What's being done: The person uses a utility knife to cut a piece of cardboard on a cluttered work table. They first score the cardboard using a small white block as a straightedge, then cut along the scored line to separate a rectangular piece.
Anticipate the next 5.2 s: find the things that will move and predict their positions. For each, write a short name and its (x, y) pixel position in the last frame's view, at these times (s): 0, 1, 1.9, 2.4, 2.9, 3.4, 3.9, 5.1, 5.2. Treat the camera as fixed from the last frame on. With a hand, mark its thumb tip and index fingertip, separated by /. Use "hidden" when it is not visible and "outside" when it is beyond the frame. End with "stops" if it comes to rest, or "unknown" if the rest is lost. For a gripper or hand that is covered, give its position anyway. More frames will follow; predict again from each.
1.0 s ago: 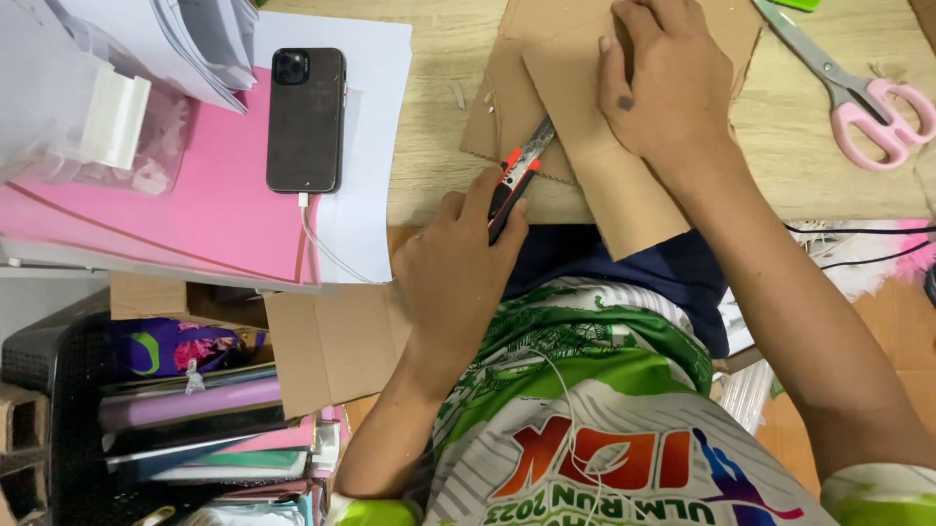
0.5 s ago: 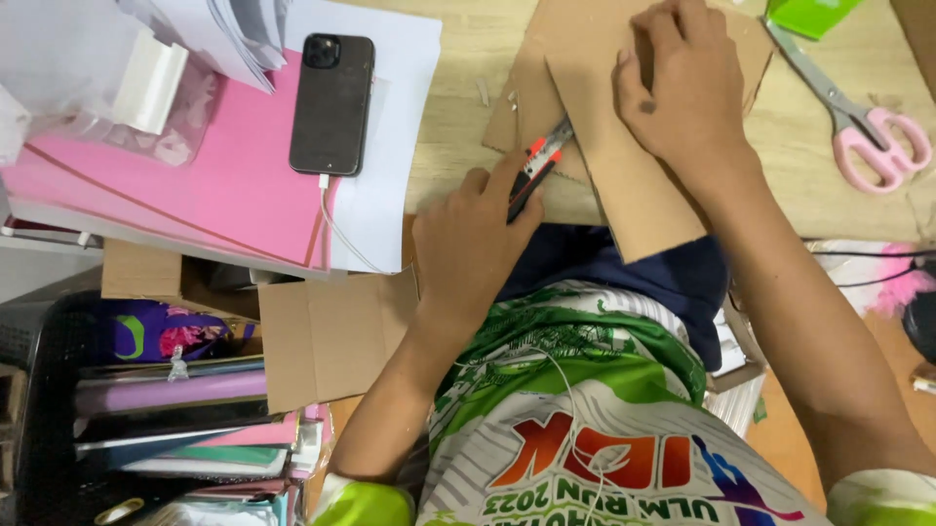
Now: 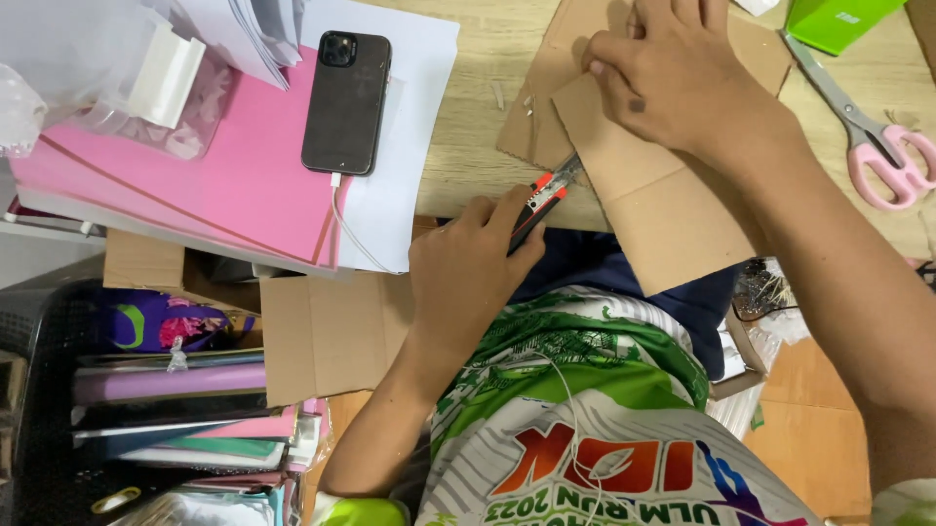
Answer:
red and black utility knife: (535, 207) (560, 222) (551, 189) (542, 184) (527, 170) (525, 157) (520, 147) (502, 54) (498, 55)
wide creased cardboard piece: (665, 168) (688, 183) (656, 178) (653, 179) (649, 178) (650, 175) (654, 164) (774, 125) (774, 125)
left hand: (534, 223)/(523, 194) (562, 238)/(551, 207) (554, 205)/(537, 176) (541, 204)/(525, 172) (526, 191)/(507, 163) (524, 170)/(518, 112) (523, 162)/(503, 132) (534, 94)/(521, 79) (533, 99)/(520, 98)
right hand: (602, 63)/(587, 65) (608, 75)/(612, 94) (607, 81)/(645, 66) (605, 82)/(652, 60) (598, 86)/(644, 63) (601, 81)/(648, 61) (605, 73)/(649, 59) (617, 138)/(637, 104) (606, 176)/(619, 135)

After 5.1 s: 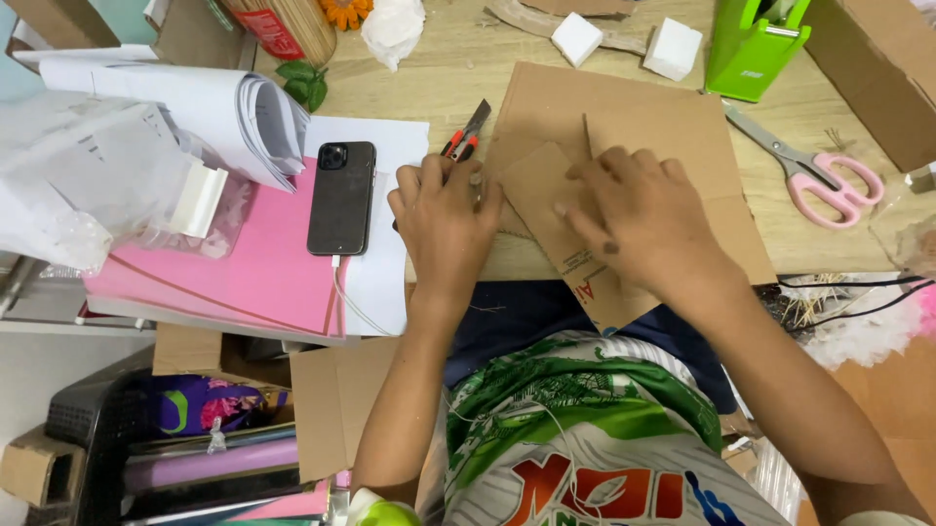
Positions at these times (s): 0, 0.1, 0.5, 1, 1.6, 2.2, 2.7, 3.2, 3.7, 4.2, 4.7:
wide creased cardboard piece: (684, 175) (684, 175) (684, 175) (684, 175) (684, 175) (673, 201) (689, 187) (666, 214) (637, 210) (626, 223) (656, 214)
narrow cardboard rectangle: (573, 234) (567, 235) (567, 229) (585, 210) (587, 180) (458, 67) stops
left hand: (489, 180)/(478, 169) (493, 182)/(482, 182) (440, 134)/(443, 155) (509, 171)/(494, 201) (550, 211)/(548, 197) (535, 191)/(530, 208) (588, 202)/(595, 231) (548, 224)/(563, 274) (529, 222)/(558, 261) (528, 208)/(554, 251) (518, 179)/(519, 173)
right hand: (560, 207)/(575, 177) (561, 238)/(569, 202) (550, 247)/(570, 209) (562, 228)/(588, 193) (636, 185)/(618, 175) (736, 220)/(782, 188) (721, 245)/(730, 205) (738, 222)/(702, 223) (718, 199)/(686, 227) (699, 219)/(675, 250) (724, 217)/(776, 181)

